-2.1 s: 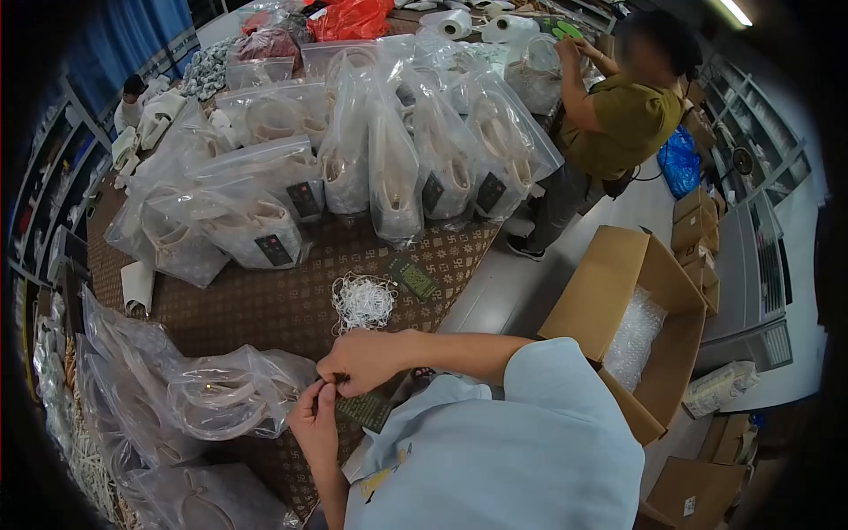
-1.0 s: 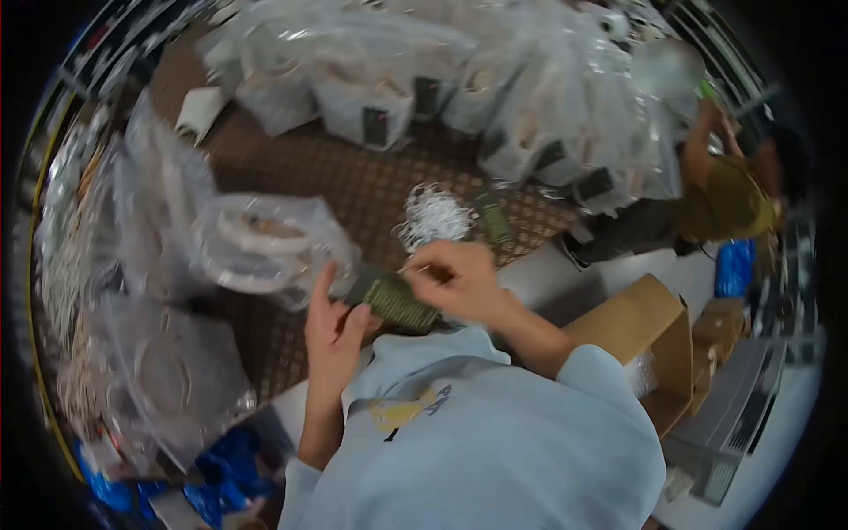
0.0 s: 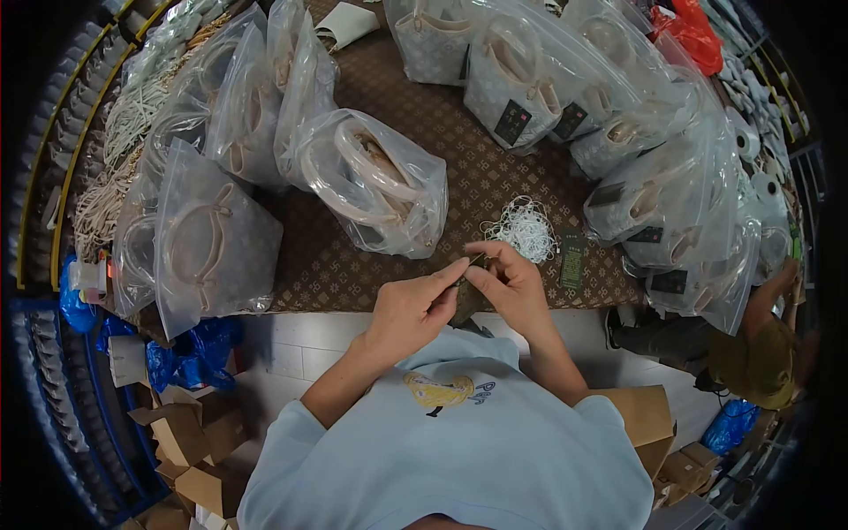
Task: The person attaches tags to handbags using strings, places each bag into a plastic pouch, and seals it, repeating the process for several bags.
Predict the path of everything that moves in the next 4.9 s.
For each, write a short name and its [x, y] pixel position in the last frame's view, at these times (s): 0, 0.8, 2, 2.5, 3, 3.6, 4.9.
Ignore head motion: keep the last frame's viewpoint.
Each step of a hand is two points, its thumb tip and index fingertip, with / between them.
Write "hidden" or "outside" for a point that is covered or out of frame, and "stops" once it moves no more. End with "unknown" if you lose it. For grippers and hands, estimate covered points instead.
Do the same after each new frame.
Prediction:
cream handbag in clear zip pouch: [374, 183] [374, 183] [379, 174] [378, 176] [384, 168] [391, 181] [378, 167]
dark green hang tag: [469, 291] [427, 309] hidden hidden hidden hidden [418, 243]
left hand: [450, 297]/[464, 260] [407, 293]/[405, 283] [396, 204]/[406, 191] [387, 193]/[388, 190] [358, 210]/[366, 211] [414, 239]/[415, 226] [417, 252]/[402, 234]
right hand: [469, 273]/[475, 263] [413, 300]/[414, 272] [407, 199]/[406, 199] [378, 244]/[379, 234] [365, 226]/[372, 211] [356, 221]/[361, 217] [426, 206]/[424, 208]

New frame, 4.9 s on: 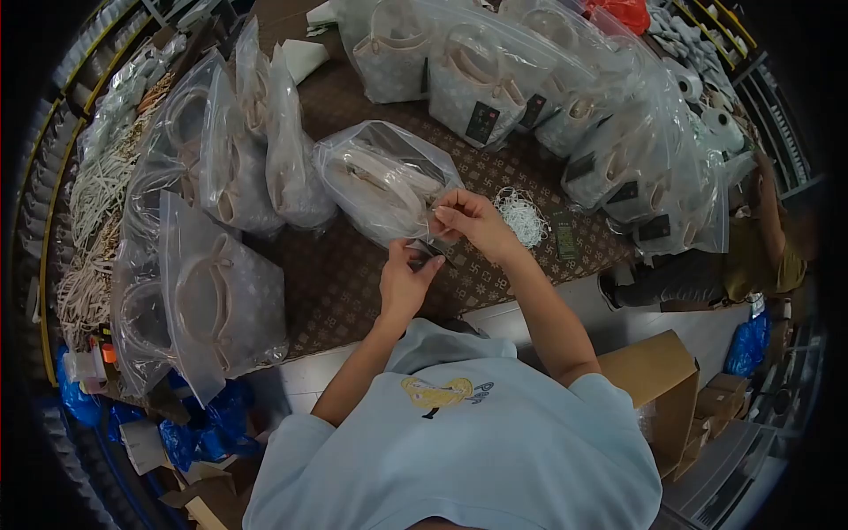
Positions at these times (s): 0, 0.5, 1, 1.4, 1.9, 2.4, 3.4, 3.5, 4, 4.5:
cream handbag in clear zip pouch: [387, 183] [387, 183] [387, 183] [387, 183] [387, 183] [387, 183] [389, 173] [389, 174] [368, 187] [365, 191]
dark green hang tag: [432, 249] [434, 274] [433, 285] hidden hidden hidden [409, 186] [410, 185] [379, 214] [388, 230]
white tag string: [435, 225] [422, 240] [422, 243] [402, 250] [401, 250] [400, 251] hidden hidden hidden hidden
left hand: [433, 257]/[414, 244] [421, 260]/[419, 256] [418, 262]/[423, 259] [393, 250]/[389, 248] [395, 255]/[384, 245] [396, 255]/[382, 243] [350, 204]/[357, 149] [349, 212]/[362, 153] [321, 229]/[324, 216] [308, 245]/[333, 216]
right hand: [439, 209]/[437, 213] [434, 225]/[441, 223] [425, 226]/[431, 219] [409, 255]/[413, 247] [412, 251]/[415, 245] [412, 254]/[413, 246] [435, 184]/[436, 187] [435, 185]/[438, 188] [384, 221]/[400, 207] [408, 217]/[413, 193]

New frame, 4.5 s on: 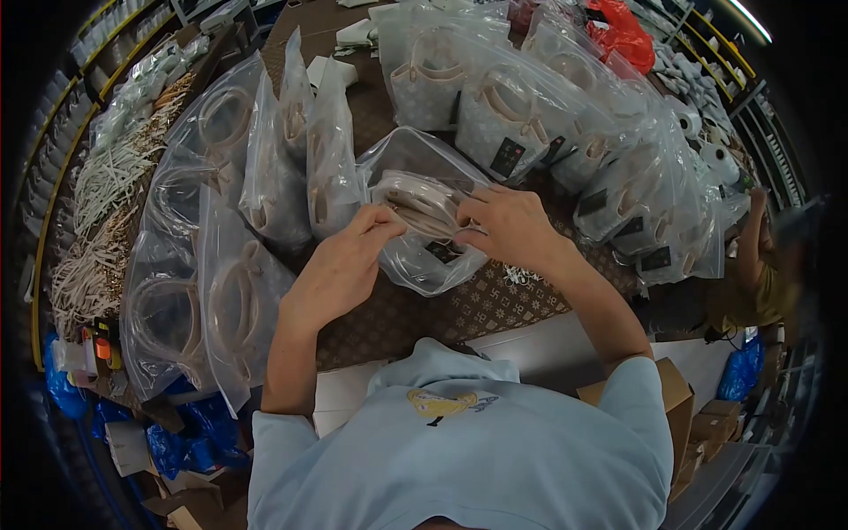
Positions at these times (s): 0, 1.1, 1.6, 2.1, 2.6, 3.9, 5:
cream handbag in clear zip pouch: [424, 212] [452, 208] [453, 209] [471, 217] stops
dark green hang tag: [444, 249] [464, 272] [462, 272] [492, 267] [499, 265] [510, 261] [492, 263]
left hand: [372, 257]/[402, 231] [352, 159]/[388, 133] [359, 147]/[366, 140] [372, 159]/[381, 136] [366, 164]/[364, 156] [564, 187]/[564, 172] [383, 155]/[380, 150]
right hand: [463, 239]/[470, 217] [538, 212]/[540, 192] [534, 201]/[535, 200] [577, 169]/[573, 170] [578, 188]/[579, 185] [576, 190]/[579, 187] [586, 184]/[588, 185]

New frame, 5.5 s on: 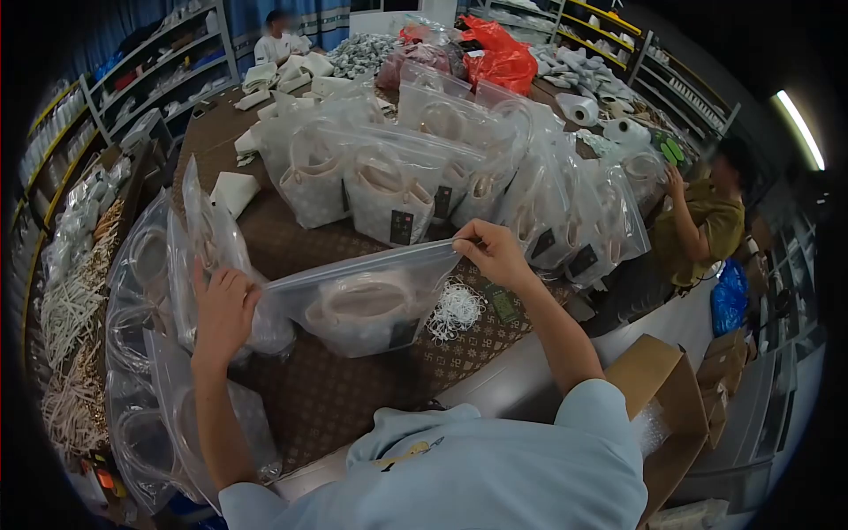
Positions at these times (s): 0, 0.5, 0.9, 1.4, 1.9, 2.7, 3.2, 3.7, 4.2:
cream handbag in clear zip pouch: [364, 305] [383, 310] [371, 310] [366, 314] [608, 123] [484, 188] [345, 251] [371, 316] [578, 239]
dark green hang tag: [403, 333] [426, 332] [419, 335] [422, 345] [568, 161] [501, 286] [382, 363] [388, 398] [587, 320]
left hand: [257, 293]/[253, 292] [258, 326]/[251, 326] [244, 302]/[244, 303] [219, 354]/[217, 337] [282, 373]/[282, 367] [315, 355]/[346, 292] [257, 350]/[282, 308] [290, 380]/[317, 354] [372, 375]/[346, 348]
right hand: [456, 243]/[460, 241] [455, 242]/[459, 241] [401, 325]/[393, 272] [391, 294]/[399, 274] [699, 145]/[679, 139] [660, 149]/[625, 151] [480, 189]/[444, 185] [399, 399]/[405, 351] [625, 305]/[617, 300]

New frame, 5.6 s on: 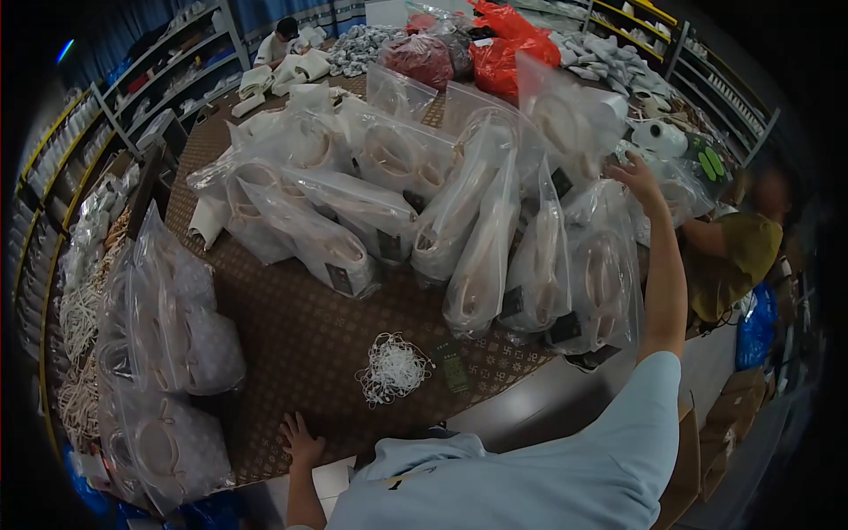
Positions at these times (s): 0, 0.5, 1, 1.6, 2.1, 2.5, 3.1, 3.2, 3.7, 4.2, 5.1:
cream handbag in clear zip pouch: [201, 331] [201, 331] [201, 331] [195, 332] [152, 260] [220, 387] [220, 397] [216, 395] [224, 397] [221, 392] [234, 398]
right hand: [613, 165]/[618, 153] [653, 193]/[648, 164] [185, 378]/[195, 357] [160, 318]/[168, 297] [100, 217]/[99, 178] [171, 349]/[161, 326] [192, 377]/[195, 365] [199, 371]/[199, 358] [199, 403]/[210, 388] [179, 346]/[185, 336] [199, 387]/[196, 377]

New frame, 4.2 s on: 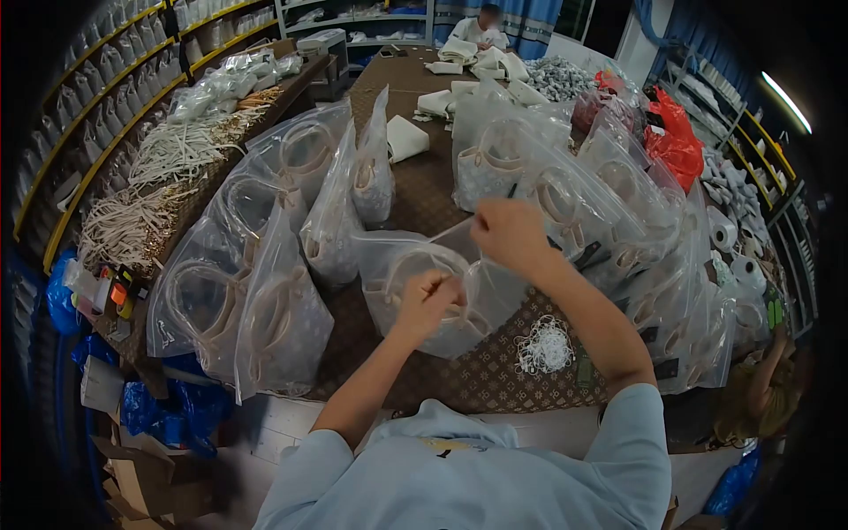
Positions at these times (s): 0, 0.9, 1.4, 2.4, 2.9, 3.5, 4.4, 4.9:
cream handbag in clear zip pouch: [435, 291] [434, 305] [434, 304] [427, 310] [429, 308] [419, 301] [424, 297] [436, 297]
left hand: [456, 277]/[462, 288] [453, 289]/[435, 289] [452, 270]/[444, 284] [457, 277]/[435, 304] [456, 286]/[452, 281] [449, 293]/[446, 279] [475, 306]/[463, 292] [476, 322]/[462, 307]
right hand: [474, 221]/[484, 217] [457, 272]/[445, 262] [479, 276]/[454, 254] [459, 300]/[452, 291] [466, 295]/[465, 278] [459, 318]/[463, 287] [481, 308]/[482, 289] [526, 373]/[529, 365]

